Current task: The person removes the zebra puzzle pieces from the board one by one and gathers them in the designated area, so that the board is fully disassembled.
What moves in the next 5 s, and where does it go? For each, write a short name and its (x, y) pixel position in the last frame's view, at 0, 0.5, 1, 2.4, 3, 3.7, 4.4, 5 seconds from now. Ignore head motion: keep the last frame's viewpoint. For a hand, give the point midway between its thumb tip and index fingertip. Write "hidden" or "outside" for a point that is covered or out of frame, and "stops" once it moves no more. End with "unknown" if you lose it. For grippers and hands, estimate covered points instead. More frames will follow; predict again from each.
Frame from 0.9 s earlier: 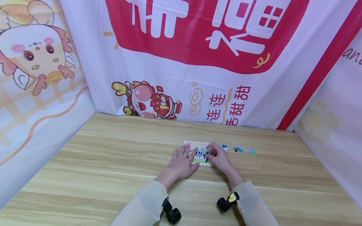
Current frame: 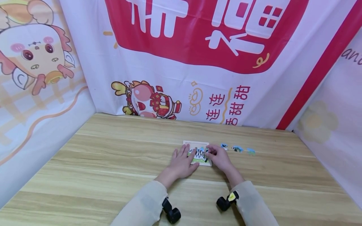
zebra puzzle piece with blue patch: (204, 150) (213, 146) (230, 147) (254, 162) stops
right hand: (203, 150) (212, 145) (230, 146) (253, 162) (253, 162) (254, 159) (224, 143) (201, 147)

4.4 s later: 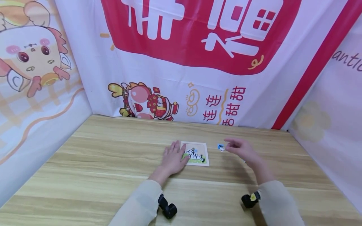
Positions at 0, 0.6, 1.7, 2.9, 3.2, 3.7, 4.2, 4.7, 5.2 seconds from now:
black-and-white striped puzzle piece: (194, 153) (194, 153) (194, 152) (193, 152) (194, 152) (199, 149) (214, 147) (233, 150) (239, 157)
right hand: (221, 144) (198, 147) (193, 152) (193, 151) (193, 150) (198, 147) (214, 145) (233, 149) (239, 156)

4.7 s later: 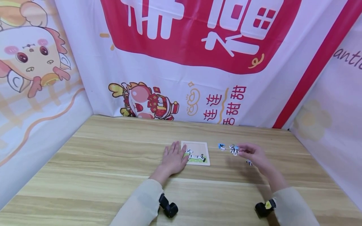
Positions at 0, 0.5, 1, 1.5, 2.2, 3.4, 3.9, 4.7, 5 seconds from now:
black-and-white striped puzzle piece: (234, 149) (240, 156) (239, 160) stops
right hand: (234, 149) (240, 155) (238, 158) (237, 158) (236, 156) (191, 147) (187, 151) stops

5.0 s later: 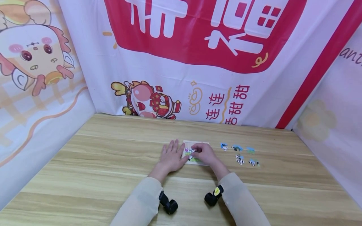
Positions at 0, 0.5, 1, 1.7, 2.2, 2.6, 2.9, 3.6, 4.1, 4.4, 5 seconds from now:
zebra puzzle piece with pink patch: (189, 150) (192, 147) (204, 143) (226, 150) (227, 155) (227, 158) stops
right hand: (188, 150) (191, 147) (202, 143) (224, 149) (226, 155) (226, 157) (226, 157) (225, 154) (208, 155) (204, 157) (202, 159)

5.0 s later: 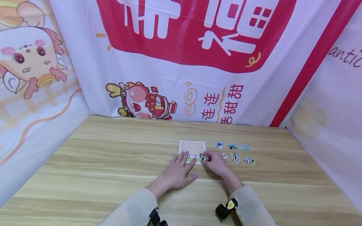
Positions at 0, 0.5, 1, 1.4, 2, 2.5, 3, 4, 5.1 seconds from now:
green corner puzzle piece with black tail: (201, 158) (201, 157) (201, 157) (201, 156) (213, 153) (236, 158) (249, 166) (254, 172) (254, 172)
right hand: (198, 159) (199, 158) (199, 158) (200, 157) (212, 154) (235, 158) (248, 166) (251, 172) (212, 151)

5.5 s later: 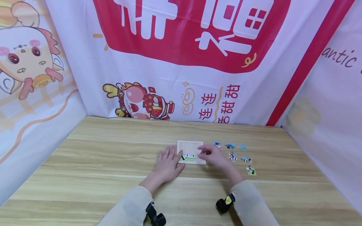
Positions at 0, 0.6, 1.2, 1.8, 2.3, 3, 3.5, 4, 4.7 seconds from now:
puzzle piece with zebra legs on grass: (191, 158) (190, 158) (191, 157) (191, 157) (191, 157) (192, 155) (200, 149) (222, 154) (239, 164)
right hand: (195, 152) (190, 158) (189, 158) (190, 157) (190, 157) (191, 155) (199, 149) (221, 152) (238, 163)

